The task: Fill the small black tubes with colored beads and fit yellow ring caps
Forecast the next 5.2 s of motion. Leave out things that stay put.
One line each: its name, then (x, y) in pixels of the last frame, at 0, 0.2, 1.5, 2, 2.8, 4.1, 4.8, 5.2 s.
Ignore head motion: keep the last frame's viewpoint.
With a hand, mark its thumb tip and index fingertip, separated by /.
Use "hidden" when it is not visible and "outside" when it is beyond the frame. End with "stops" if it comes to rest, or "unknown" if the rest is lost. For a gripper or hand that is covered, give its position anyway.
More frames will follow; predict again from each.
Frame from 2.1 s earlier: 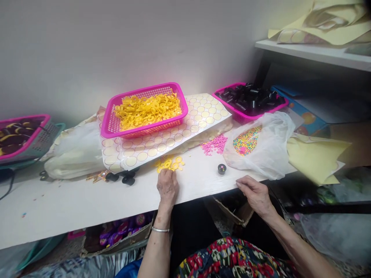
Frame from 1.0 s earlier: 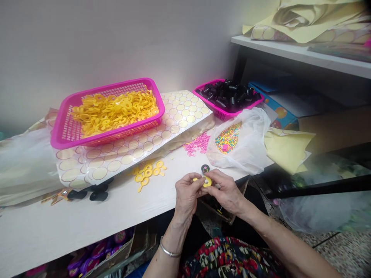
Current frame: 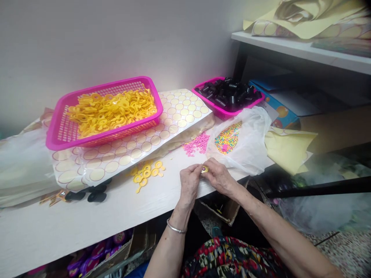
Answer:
small black tube: (205, 171) (205, 174) (203, 175) (204, 174) (227, 206) (233, 223) hidden hidden
yellow ring cap: (205, 169) (205, 172) (204, 174) (206, 171) (232, 205) (238, 224) hidden hidden
small black tube: (97, 197) (97, 197) (97, 197) hidden hidden hidden (85, 201) (136, 183)
left hand: (204, 166)/(205, 166) (204, 166)/(205, 166) (203, 164)/(203, 172) (205, 180)/(206, 172) (243, 221)/(237, 201) (251, 247)/(251, 231) (100, 196)/(85, 201) unknown
right hand: (205, 173)/(202, 172) (205, 166)/(204, 169) (203, 166)/(203, 170) (207, 173)/(207, 171) (229, 226)/(224, 204) (239, 235)/(227, 215) (228, 212)/(224, 213) (227, 151)/(223, 153)

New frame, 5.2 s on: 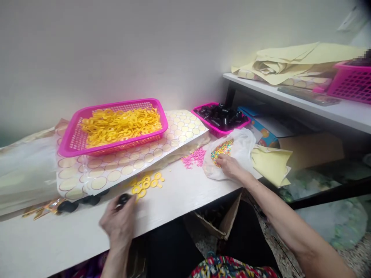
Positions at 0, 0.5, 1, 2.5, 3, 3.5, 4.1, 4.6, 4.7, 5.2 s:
small black tube: (136, 192) (200, 171) (208, 160) (204, 170) (197, 182) stops
right hand: (222, 164)/(219, 165) (218, 160)/(216, 161) (218, 155)/(216, 154) (219, 160)/(218, 160) (215, 163)/(212, 162) (210, 166)/(206, 167) (213, 167)/(212, 168) (220, 174)/(218, 173) (220, 175)/(218, 174) (212, 182)/(207, 180)

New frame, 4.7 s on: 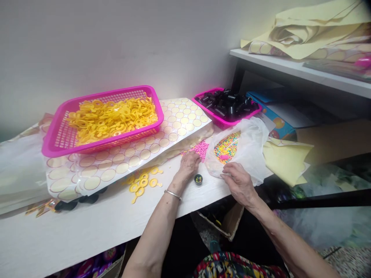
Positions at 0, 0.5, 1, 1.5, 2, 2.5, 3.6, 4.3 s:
left hand: (201, 159)/(200, 163) (199, 173)/(195, 168) (209, 188)/(205, 184) (203, 184)/(199, 175) (202, 186)/(203, 180) (202, 186)/(203, 181) (190, 189)/(183, 178) (146, 198)/(146, 203)
right hand: (225, 175)/(222, 175) (214, 186)/(209, 184) (214, 195)/(209, 201) (204, 176)/(203, 182) (205, 179)/(203, 183) (205, 179)/(202, 182) (213, 183)/(211, 184) (201, 210)/(202, 218)

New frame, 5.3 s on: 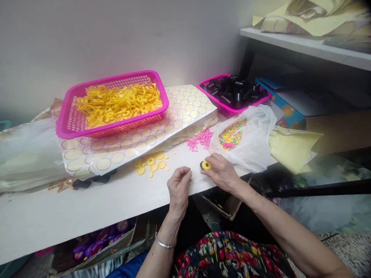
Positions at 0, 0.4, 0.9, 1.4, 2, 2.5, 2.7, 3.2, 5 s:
small black tube: (203, 165) (203, 165) (205, 166) (207, 169) (203, 165) (222, 187) (238, 205) hidden hidden
yellow ring cap: (206, 164) (203, 163) (205, 164) (207, 166) (204, 162) (226, 186) (240, 202) (243, 202) hidden
left hand: (190, 173)/(190, 171) (199, 163)/(202, 165) (203, 162)/(207, 163) (206, 160)/(207, 162) (207, 165)/(208, 161) (229, 192)/(228, 182) (239, 204)/(243, 198) (246, 211)/(248, 206) (120, 176)/(118, 174)
right hand: (204, 171)/(205, 167) (203, 169)/(205, 167) (206, 163)/(204, 158) (208, 159)/(206, 164) (206, 158)/(206, 164) (243, 184)/(228, 179) (249, 211)/(234, 189) (239, 208)/(235, 196) (228, 204)/(223, 205)

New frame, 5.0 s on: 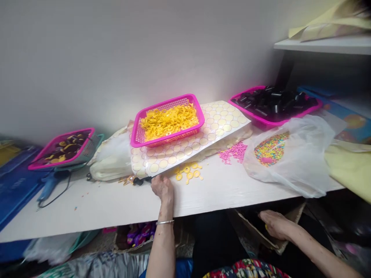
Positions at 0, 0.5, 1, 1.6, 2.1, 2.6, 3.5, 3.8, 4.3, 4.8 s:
small black tube: (148, 179) (166, 179) (185, 178) (250, 157) (248, 157) (253, 153) stops
right hand: (270, 228)/(262, 228) (268, 197)/(264, 199) (264, 155)/(259, 156) (264, 151)/(263, 150) (259, 151)/(255, 151) (265, 151)/(264, 150) (268, 151)/(268, 152) stops

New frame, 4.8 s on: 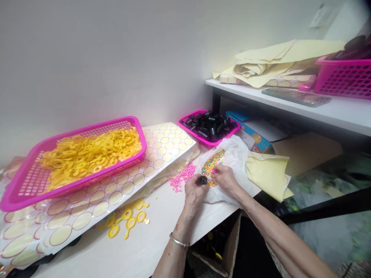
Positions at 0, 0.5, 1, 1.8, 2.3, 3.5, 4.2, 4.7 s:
small black tube: (202, 181) (202, 179) (207, 180) (197, 193) (188, 209) (183, 208) (187, 209) (187, 211)
left hand: (207, 185)/(207, 179) (208, 184)/(208, 178) (210, 184)/(211, 180) (199, 197)/(199, 191) (190, 214)/(190, 206) (187, 212)/(185, 204) (191, 215)/(189, 206) (192, 215)/(191, 211)
right hand: (214, 174)/(214, 176) (213, 175)/(213, 176) (213, 177)/(211, 181) (215, 175)/(214, 173) (183, 186)/(182, 189) (200, 224)/(199, 223) (198, 213)/(197, 220) (188, 210)/(188, 217)

